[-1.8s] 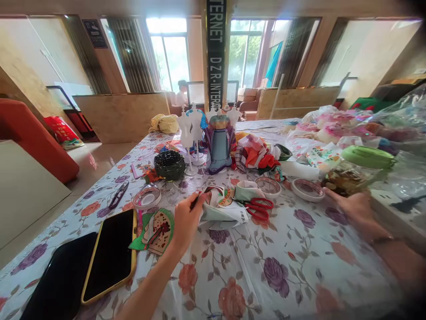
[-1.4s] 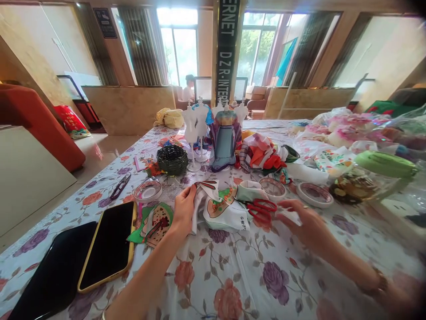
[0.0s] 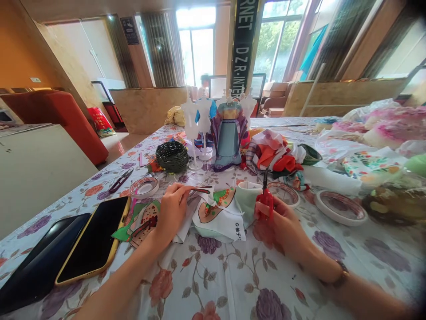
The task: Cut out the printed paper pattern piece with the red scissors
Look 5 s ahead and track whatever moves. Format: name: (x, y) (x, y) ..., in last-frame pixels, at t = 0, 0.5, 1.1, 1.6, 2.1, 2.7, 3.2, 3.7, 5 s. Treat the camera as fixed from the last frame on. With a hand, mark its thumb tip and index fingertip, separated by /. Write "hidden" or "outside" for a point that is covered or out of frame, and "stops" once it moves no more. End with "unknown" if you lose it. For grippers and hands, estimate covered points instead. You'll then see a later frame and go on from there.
red-handled scissors: (266, 198) (268, 204) (274, 205) (266, 217) (264, 219) (270, 215) (265, 223) (258, 239) hidden
white printed paper pattern sheet: (215, 212) (217, 211) (231, 210) (234, 218) (237, 218) (231, 214) (230, 211) (228, 212) (231, 215)
left hand: (195, 192)/(192, 182) (206, 195)/(206, 186) (237, 188)/(244, 187) (236, 200)/(244, 199) (245, 214)/(242, 198) (236, 207)/(232, 192) (234, 204)/(229, 188) (231, 199)/(227, 188) (232, 198)/(226, 200)
right hand: (258, 200)/(261, 207) (256, 199)/(259, 208) (256, 201)/(257, 207) (248, 226)/(257, 218) (247, 227)/(258, 220) (262, 216)/(268, 235) (265, 225)/(265, 251) (262, 232)/(261, 269) unknown

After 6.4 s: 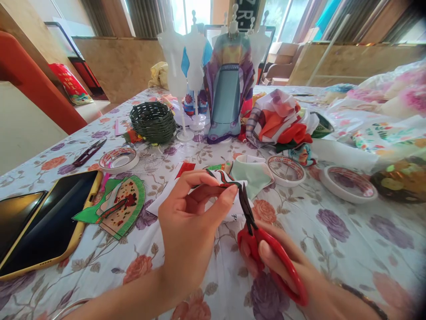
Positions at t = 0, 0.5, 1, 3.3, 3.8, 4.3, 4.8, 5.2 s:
red-handled scissors: (261, 244) (262, 245) (263, 246) (266, 246) (269, 233) (268, 215) (265, 222) (260, 241)
white printed paper pattern sheet: (224, 192) (222, 189) (221, 189) (223, 194) (221, 197) (221, 198) (221, 196) (214, 196)
left hand: (233, 187)/(218, 185) (234, 189)/(220, 188) (231, 185)/(218, 185) (229, 182)/(217, 178) (226, 181)/(229, 172) (230, 187)/(227, 183) (230, 192)/(225, 180) (221, 183)/(214, 169)
right hand: (254, 237)/(256, 260) (251, 239)/(257, 264) (253, 242)/(253, 265) (261, 244)/(255, 264) (261, 226)/(253, 249) (242, 217)/(241, 222) (240, 229)/(252, 242) (251, 231)/(253, 264)

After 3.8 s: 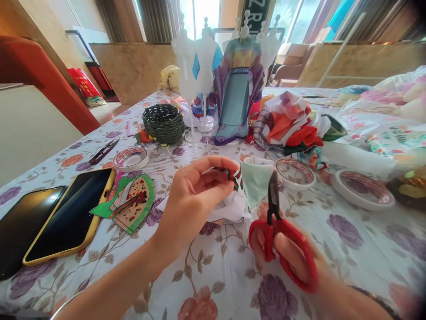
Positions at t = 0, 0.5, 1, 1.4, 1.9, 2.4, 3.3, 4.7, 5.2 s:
red-handled scissors: (278, 235) (277, 217) (274, 223) (269, 241) (266, 244) (266, 243) (267, 243) (271, 242) (272, 242)
white printed paper pattern sheet: (230, 196) (229, 198) (229, 196) (222, 196) (220, 195) (221, 195) (223, 198) stops
left hand: (236, 181)/(240, 172) (238, 187)/(236, 183) (239, 192)/(233, 181) (230, 184)/(223, 170) (233, 179)/(221, 165) (237, 181)/(223, 165) (238, 182)/(224, 168) (243, 183)/(229, 167) (243, 183)/(229, 167)
right hand: (270, 226)/(261, 249) (250, 218)/(248, 223) (249, 228)/(260, 242) (260, 231)/(261, 265) (257, 236)/(262, 269) (261, 233)/(260, 267) (265, 230)/(261, 266) (264, 232)/(264, 254) (271, 233)/(279, 267)

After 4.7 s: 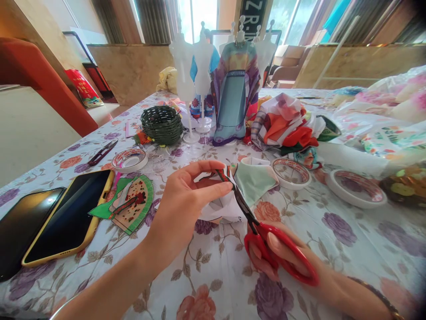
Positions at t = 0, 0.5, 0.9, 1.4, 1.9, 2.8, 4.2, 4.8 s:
red-handled scissors: (266, 240) (268, 240) (269, 242) (272, 243) (272, 245) (272, 242) (278, 246) hidden
white printed paper pattern sheet: (220, 198) (221, 199) (222, 200) (224, 202) (225, 204) (226, 205) stops
left hand: (239, 183)/(225, 167) (239, 183)/(226, 168) (238, 185)/(227, 168) (244, 188)/(230, 172) (244, 188)/(232, 173) (249, 188)/(234, 173) stops
right hand: (259, 230)/(260, 252) (266, 231)/(275, 264) (266, 230)/(271, 267) (279, 237)/(267, 262) (281, 245)/(259, 257) (283, 242)/(265, 259) (287, 242)/(277, 265) unknown

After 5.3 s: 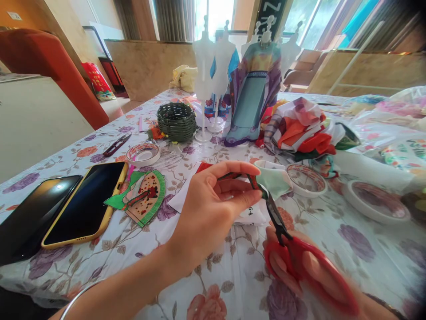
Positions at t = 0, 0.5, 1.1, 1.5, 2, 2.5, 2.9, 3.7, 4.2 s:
red-handled scissors: hidden (294, 251) (295, 252) (290, 247) (286, 247) (287, 249) (287, 248) (289, 244) (291, 244)
left hand: (272, 193)/(260, 174) (269, 195)/(261, 178) (266, 195)/(261, 176) (258, 188)/(259, 169) (259, 191)/(261, 172) (259, 190)/(259, 168) (261, 192)/(260, 170) (265, 191)/(264, 172) (266, 193)/(265, 171)

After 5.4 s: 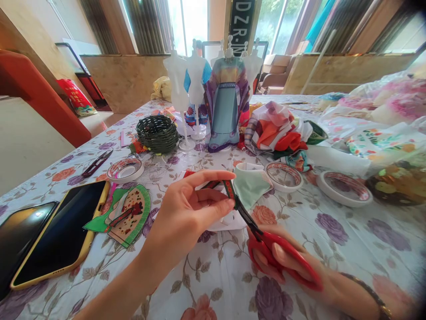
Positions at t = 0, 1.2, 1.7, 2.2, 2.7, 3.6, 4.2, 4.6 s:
right hand: (271, 244)/(263, 267) (273, 245)/(257, 261) (274, 246)/(267, 265) (266, 247)/(260, 264) (262, 246)/(244, 243) (264, 246)/(246, 243) (265, 244)/(261, 265) (269, 246)/(244, 246)

